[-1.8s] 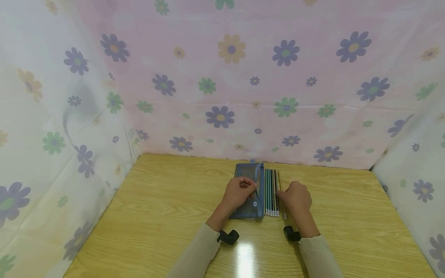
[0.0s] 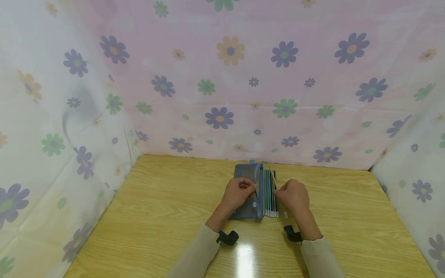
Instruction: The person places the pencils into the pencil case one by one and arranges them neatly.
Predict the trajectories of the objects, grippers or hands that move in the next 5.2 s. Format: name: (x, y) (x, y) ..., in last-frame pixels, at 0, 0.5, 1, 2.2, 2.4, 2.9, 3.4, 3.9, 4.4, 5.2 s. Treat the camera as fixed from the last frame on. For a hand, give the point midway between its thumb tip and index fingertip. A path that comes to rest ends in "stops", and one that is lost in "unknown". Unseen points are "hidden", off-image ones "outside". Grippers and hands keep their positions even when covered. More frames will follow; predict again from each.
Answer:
yellow pencil: (278, 192) (274, 190) (270, 190) (261, 190) (259, 191) hidden hidden hidden hidden hidden
right hand: (272, 196) (269, 195) (265, 192) (257, 190) (257, 189) (259, 188) (263, 188) (270, 187) (274, 189) (274, 196)

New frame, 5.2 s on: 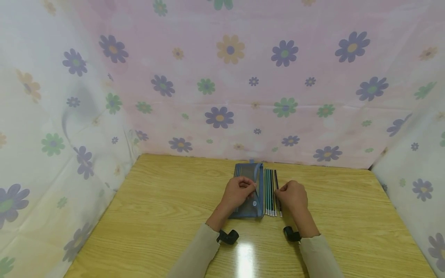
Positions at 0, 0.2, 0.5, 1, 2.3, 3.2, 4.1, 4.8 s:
dark blue pencil: (279, 193) (280, 194) (282, 196) (281, 195) (270, 190) (265, 190) (261, 190) hidden
right hand: (274, 195) (276, 197) (277, 196) (276, 197) (266, 194) (261, 190) (258, 189) (258, 188)

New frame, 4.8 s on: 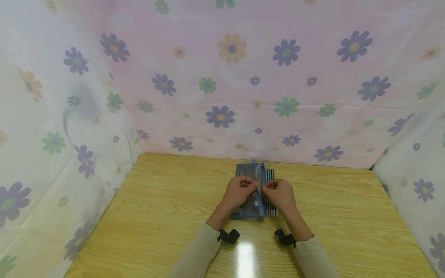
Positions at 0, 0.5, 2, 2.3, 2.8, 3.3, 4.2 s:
right hand: (259, 187) (268, 186) (273, 194) (273, 195) (275, 195) (274, 195) (271, 195)

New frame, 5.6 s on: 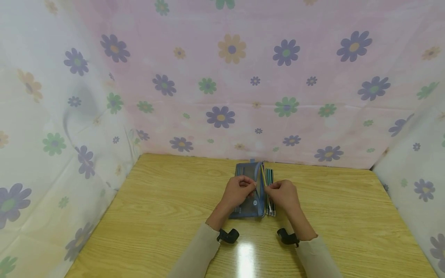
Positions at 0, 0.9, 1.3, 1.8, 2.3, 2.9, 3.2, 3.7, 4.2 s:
right hand: (262, 191) (258, 190) (258, 190) (261, 189) (267, 188) (272, 190) (271, 192) (271, 196) (275, 197)

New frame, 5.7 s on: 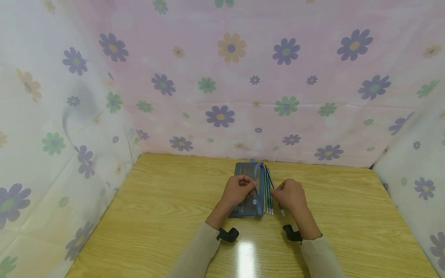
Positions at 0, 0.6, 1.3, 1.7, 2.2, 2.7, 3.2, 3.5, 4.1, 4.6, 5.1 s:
black pencil: (275, 190) (269, 188) (265, 187) (263, 187) (262, 188) hidden hidden hidden hidden hidden hidden
right hand: (270, 196) (265, 192) (260, 190) (259, 190) (258, 189) (260, 188) (265, 188) (267, 191) (268, 193) (269, 196) (271, 197)

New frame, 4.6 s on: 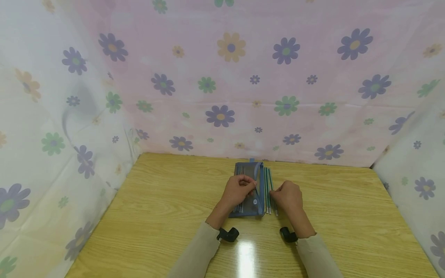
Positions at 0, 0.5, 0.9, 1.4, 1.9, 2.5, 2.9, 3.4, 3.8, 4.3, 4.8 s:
teal pencil: (273, 191) (276, 193) (276, 193) (274, 192) (271, 190) (267, 188) (264, 188) hidden hidden hidden hidden
right hand: (269, 196) (272, 197) (272, 197) (270, 198) (265, 196) (262, 192) (260, 189) (258, 190) (259, 189) (264, 191) (266, 194)

